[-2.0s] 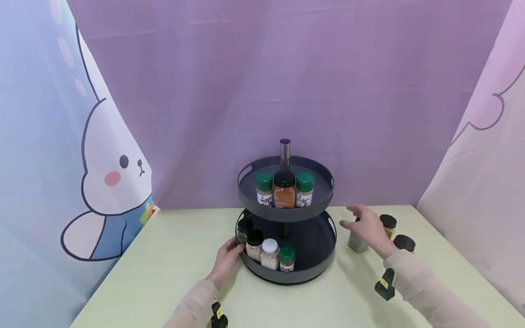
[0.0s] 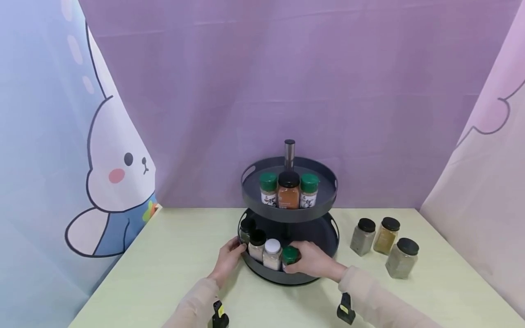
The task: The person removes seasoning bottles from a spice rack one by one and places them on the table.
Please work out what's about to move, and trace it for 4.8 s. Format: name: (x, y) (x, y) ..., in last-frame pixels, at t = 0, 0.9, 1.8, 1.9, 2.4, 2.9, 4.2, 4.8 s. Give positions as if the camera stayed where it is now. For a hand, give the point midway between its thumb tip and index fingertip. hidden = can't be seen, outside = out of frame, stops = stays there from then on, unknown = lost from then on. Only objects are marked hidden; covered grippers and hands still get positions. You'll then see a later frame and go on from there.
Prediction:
small green-capped spice bottle with red and white label: (290, 260) (293, 256) (304, 248) (306, 247) (324, 239) (351, 232) (376, 249) (376, 250)
right hand: (283, 264) (286, 259) (297, 246) (300, 246) (319, 239) (346, 233) (371, 246) (375, 243)

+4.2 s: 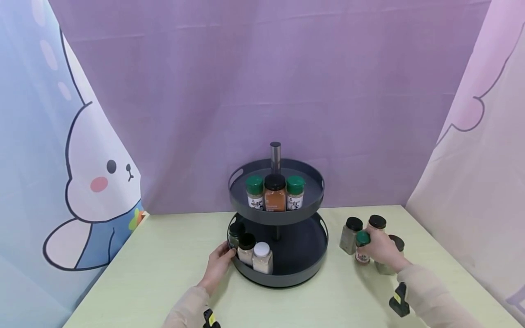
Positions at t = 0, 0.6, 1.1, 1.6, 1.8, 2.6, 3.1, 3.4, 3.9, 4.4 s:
right hand: (359, 245) (363, 241) (361, 239) (360, 235) (360, 235) (347, 232) (335, 245) (330, 245) (327, 241) (323, 241)

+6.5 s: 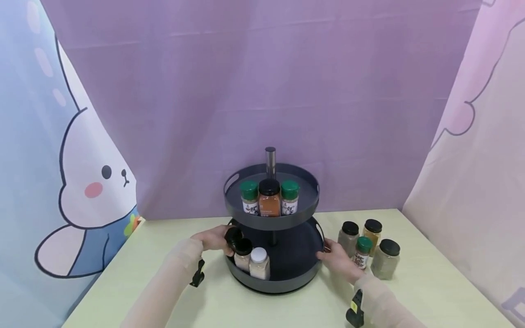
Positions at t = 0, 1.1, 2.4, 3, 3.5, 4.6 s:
black-lidded jar of green herbs: (234, 240) (211, 228) (178, 243) stops
left hand: (237, 246) (213, 229) (177, 241) stops

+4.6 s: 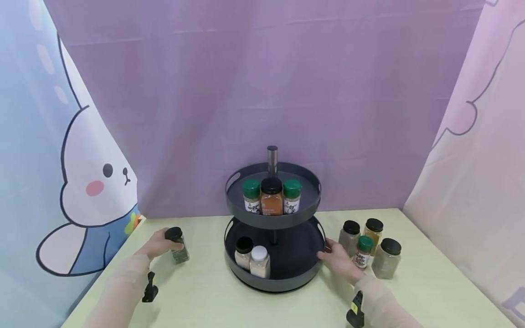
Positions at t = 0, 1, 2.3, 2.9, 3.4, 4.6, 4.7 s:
black-lidded jar of pale seasoning: (244, 252) (244, 252) (244, 253) (244, 253) (244, 252) (240, 243) (240, 242)
left hand: (177, 240) (217, 229) (247, 255) (247, 261) (247, 260) (243, 248) (243, 247)

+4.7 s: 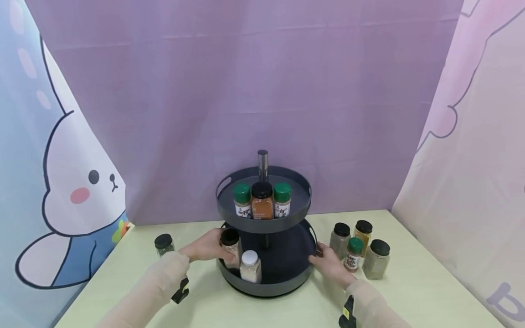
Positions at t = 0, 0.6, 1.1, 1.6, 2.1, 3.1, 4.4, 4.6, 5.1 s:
black-lidded jar of pale seasoning: (231, 247) (221, 247) (207, 249) (191, 254) (187, 257) stops
left hand: (234, 252) (226, 248) (213, 251) (197, 256) (191, 259) (187, 262) (194, 245) (196, 242) (212, 242)

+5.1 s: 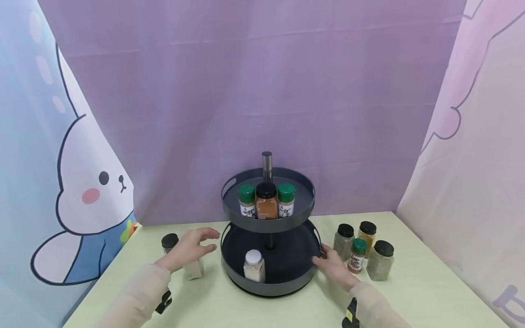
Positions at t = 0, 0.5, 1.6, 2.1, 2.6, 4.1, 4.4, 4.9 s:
white-lidded jar of pale seasoning: (254, 266) (254, 266) (256, 267) (256, 267) (256, 267) (227, 255) (217, 260) (196, 272)
left hand: (217, 241) (243, 256) (260, 270) (259, 271) (259, 269) (231, 252) (220, 258) (200, 269)

